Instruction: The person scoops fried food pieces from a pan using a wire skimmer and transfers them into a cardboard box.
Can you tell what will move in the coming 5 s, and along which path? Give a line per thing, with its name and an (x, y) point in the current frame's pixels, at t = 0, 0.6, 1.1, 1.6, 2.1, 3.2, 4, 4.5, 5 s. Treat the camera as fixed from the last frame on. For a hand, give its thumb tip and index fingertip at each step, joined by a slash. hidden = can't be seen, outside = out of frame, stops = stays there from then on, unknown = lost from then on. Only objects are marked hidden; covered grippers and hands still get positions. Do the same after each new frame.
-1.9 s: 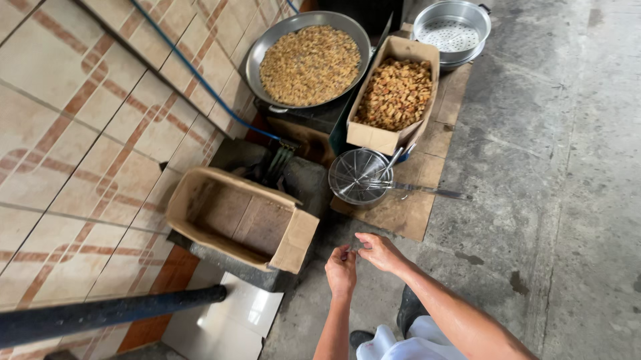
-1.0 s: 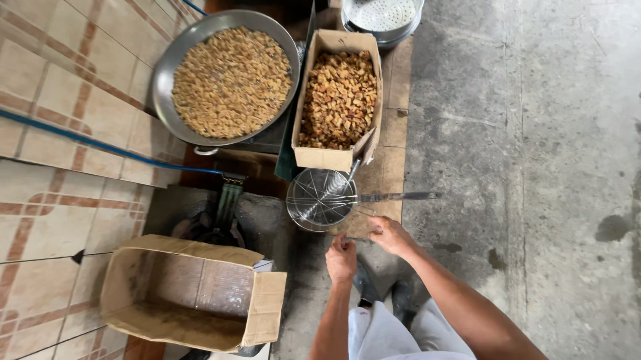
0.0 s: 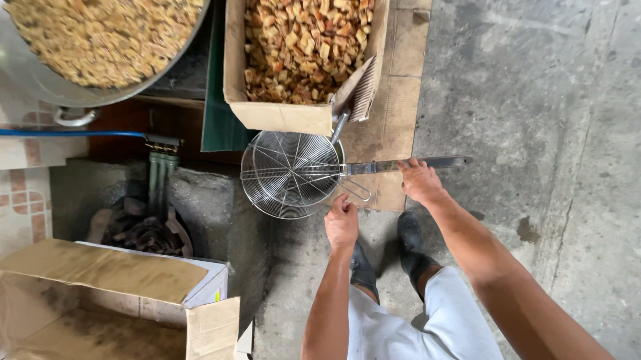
wire mesh skimmer with long handle: (301, 173) (309, 170) (268, 258) (135, 129) outside outside outside outside outside
left hand: (353, 204)/(347, 195) (357, 213)/(351, 204) (366, 326)/(350, 305) (255, 323)/(236, 291) (125, 85)/(88, 54) outside outside outside outside
right hand: (405, 186)/(400, 161) (424, 200)/(424, 183) (469, 349)/(476, 323) (434, 334)/(427, 262) (322, 60)/(312, 12) outside outside outside outside

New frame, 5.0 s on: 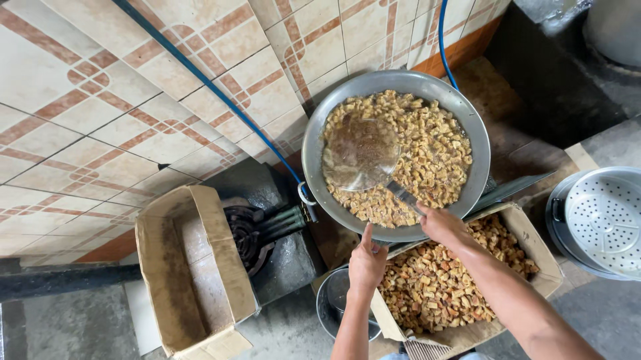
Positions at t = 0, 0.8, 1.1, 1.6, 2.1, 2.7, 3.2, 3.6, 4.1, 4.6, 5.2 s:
wire mesh skimmer with long handle: (364, 157) (379, 188) (387, 183) (417, 187) (443, 168) (452, 136) (430, 129) (402, 120) (378, 140) (370, 160) (388, 189)
left hand: (383, 247)/(368, 222) (388, 260)/(373, 233) (410, 258)/(392, 230) (480, 267)/(454, 239) (513, 269)/(492, 237) (490, 236)/(475, 205) (456, 216)/(445, 189) (429, 208)/(413, 182) (408, 228)/(394, 202) (412, 254)/(392, 228) (452, 270)/(423, 246)
right hand: (424, 216)/(421, 203) (459, 256)/(457, 234) (468, 249)/(463, 227) (506, 257)/(498, 235) (520, 261)/(517, 241) (487, 223)/(489, 209) (466, 206)/(467, 195) (441, 194)/(442, 182) (427, 204)/(426, 191) (437, 222)/(434, 206) (479, 243)/(470, 225)

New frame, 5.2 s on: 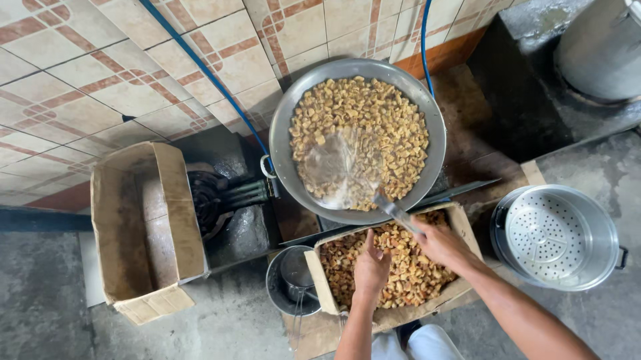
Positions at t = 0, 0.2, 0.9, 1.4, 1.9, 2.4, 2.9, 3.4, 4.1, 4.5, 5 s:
wire mesh skimmer with long handle: (345, 174) (358, 180) (399, 182) (421, 165) (420, 138) (397, 117) (350, 119) (332, 137) (337, 173) (360, 177) (400, 169)
left hand: (387, 256)/(366, 231) (406, 259)/(386, 233) (445, 262)/(425, 233) (449, 261)/(436, 230) (433, 238)/(426, 216) (397, 210)/(392, 189) (359, 209)/(350, 184) (339, 227)/(322, 203) (379, 253)/(356, 226) (408, 260)/(384, 234) (440, 267)/(419, 233)
right hand: (417, 235)/(414, 218) (424, 243)/(419, 224) (471, 254)/(465, 235) (462, 257)/(463, 241) (443, 221)/(447, 208) (413, 195)/(419, 183) (378, 190)/(383, 180) (376, 203)/(377, 190) (401, 248)/(399, 229) (427, 255)/(423, 237) (450, 262)/(449, 244)

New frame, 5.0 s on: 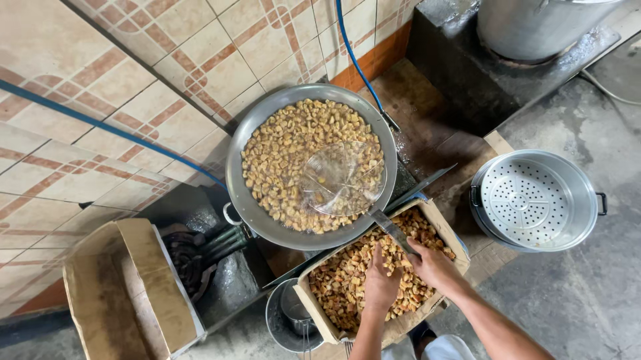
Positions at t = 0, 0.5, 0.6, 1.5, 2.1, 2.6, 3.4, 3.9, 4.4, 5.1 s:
wire mesh skimmer with long handle: (347, 182) (352, 157) (348, 152) (291, 147) (276, 173) (281, 188) (326, 199) (345, 189) (347, 162) (303, 135)
left hand: (401, 270)/(375, 241) (387, 259)/(365, 227) (380, 255)/(360, 223) (315, 234)/(298, 210) (315, 260)/(291, 236) (333, 271)/(306, 248) (398, 274)/(371, 248) (400, 264)/(375, 235) (383, 257)/(360, 228) (334, 233)/(318, 204)
right hand: (413, 260)/(410, 242) (400, 235)/(402, 218) (392, 228)/(396, 212) (334, 210)/(337, 199) (332, 228)/(333, 213) (361, 239)/(357, 223) (399, 253)/(392, 238) (419, 251)/(416, 234) (404, 233)/(404, 217) (338, 198)/(343, 186)

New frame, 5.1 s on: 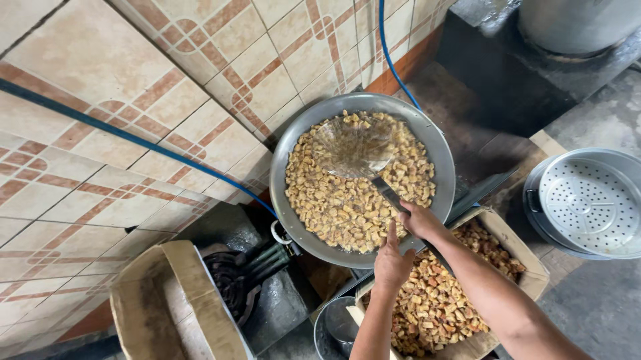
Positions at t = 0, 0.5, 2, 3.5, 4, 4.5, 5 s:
wire mesh skimmer with long handle: (357, 149) (333, 168) (379, 213) (410, 170) (381, 157) (346, 167) (336, 184)
left hand: (410, 253)/(386, 221) (386, 263)/(363, 236) (455, 292)/(418, 262) (462, 284)/(434, 249) (419, 273)/(395, 239) (390, 271)/(368, 240) (386, 286)/(361, 255)
right hand: (400, 213)/(402, 199) (389, 226)/(388, 213) (475, 265)/(461, 246) (466, 249)/(465, 230) (427, 227)/(430, 213) (399, 224)/(400, 209) (405, 238)/(403, 222)

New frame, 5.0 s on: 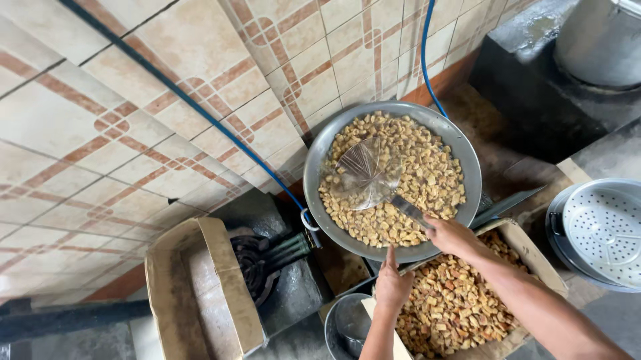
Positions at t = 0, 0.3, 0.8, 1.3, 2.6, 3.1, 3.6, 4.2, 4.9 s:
wire mesh skimmer with long handle: (368, 177) (364, 194) (376, 210) (407, 208) (418, 165) (389, 160) (370, 181) (380, 200) (426, 207)
left hand: (410, 274)/(387, 244) (417, 281)/(392, 252) (458, 297)/(427, 262) (492, 288)/(455, 257) (464, 264)/(437, 232) (426, 265)/(404, 233) (422, 268)/(395, 240) (446, 275)/(414, 246) (512, 289)/(473, 257)
right hand: (431, 233)/(429, 219) (433, 249)/(430, 233) (455, 256)/(448, 240) (497, 249)/(487, 233) (470, 228)/(471, 213) (439, 219)/(441, 206) (441, 243)/(438, 229) (463, 254)/(455, 236) (520, 265)/(505, 247)

